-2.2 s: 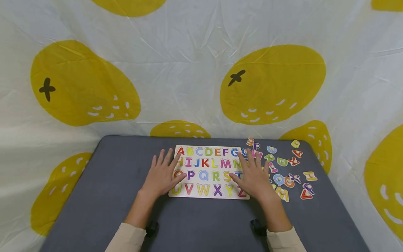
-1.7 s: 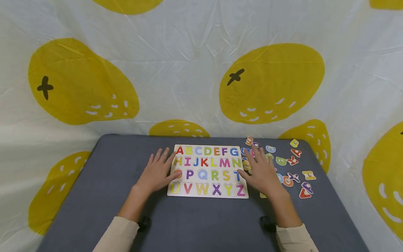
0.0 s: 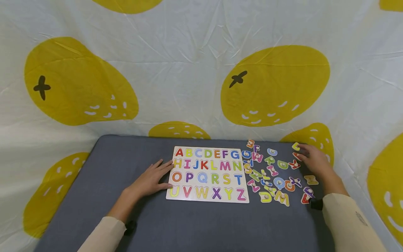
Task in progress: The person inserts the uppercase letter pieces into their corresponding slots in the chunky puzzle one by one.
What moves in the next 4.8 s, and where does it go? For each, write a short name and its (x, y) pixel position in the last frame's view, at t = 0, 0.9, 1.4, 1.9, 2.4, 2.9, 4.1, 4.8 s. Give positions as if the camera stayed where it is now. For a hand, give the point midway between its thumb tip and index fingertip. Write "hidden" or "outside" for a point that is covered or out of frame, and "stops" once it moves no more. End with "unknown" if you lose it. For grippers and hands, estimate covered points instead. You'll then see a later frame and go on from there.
red letter A piece: (297, 156) (296, 157) (291, 155) (275, 154) (255, 155) (230, 154) (180, 152) (179, 151)
right hand: (303, 151) (302, 156) (296, 155) (280, 155) (261, 155) (235, 156) (183, 153) (183, 152)

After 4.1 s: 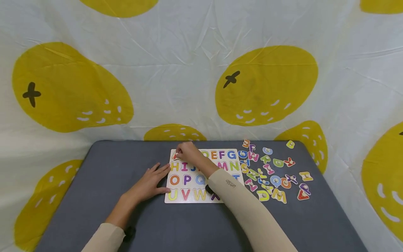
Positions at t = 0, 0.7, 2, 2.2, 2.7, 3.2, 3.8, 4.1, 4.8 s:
yellow letter B piece: (290, 144) (290, 144) (290, 144) (290, 144) (290, 145) (289, 145) (289, 150) (287, 150) (265, 147)
right hand: (180, 155) (179, 155) (238, 149) (257, 147) (290, 141) (295, 144) (296, 150) (295, 151) (271, 146)

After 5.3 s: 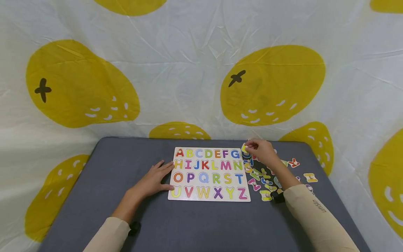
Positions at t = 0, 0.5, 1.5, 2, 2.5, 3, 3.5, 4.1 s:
yellow letter B piece: (245, 148) (219, 150) (189, 153) stops
right hand: (251, 148) (222, 150) (192, 152) (191, 153) (192, 152) (213, 146) (253, 147) (276, 150)

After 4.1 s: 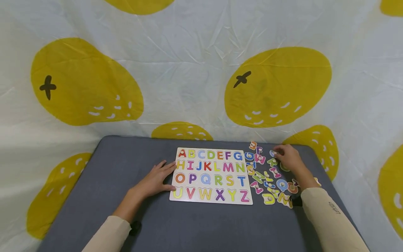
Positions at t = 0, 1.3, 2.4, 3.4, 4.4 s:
light blue letter C piece: (274, 153) (247, 153) (202, 154) stops
right hand: (279, 153) (252, 155) (204, 155) (204, 154) (250, 154)

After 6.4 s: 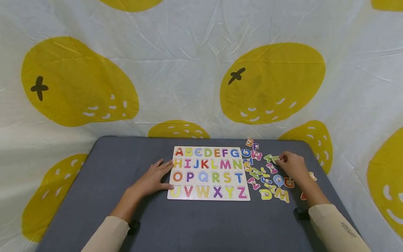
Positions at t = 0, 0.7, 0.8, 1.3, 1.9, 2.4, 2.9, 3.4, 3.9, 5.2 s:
green letter D piece: (276, 159) (245, 152) (240, 152) (214, 153) (207, 152) stops
orange letter E piece: (249, 142) (249, 142) (249, 142) (249, 142) (249, 142) (249, 142) (250, 143) (250, 143) (249, 144) (232, 150)
right hand: (283, 162) (251, 154) (245, 153) (219, 154) (211, 153) (215, 151) (241, 147) (254, 144) (254, 144) (236, 152)

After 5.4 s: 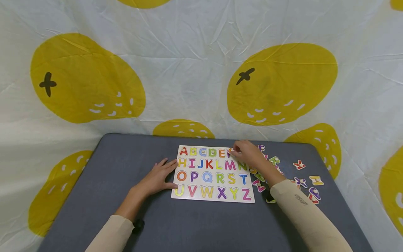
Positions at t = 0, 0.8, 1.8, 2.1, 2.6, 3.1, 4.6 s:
orange letter E piece: (230, 152) (222, 153) stops
right hand: (237, 153) (225, 153) (224, 153) (230, 151) (251, 152) (273, 154) (267, 149)

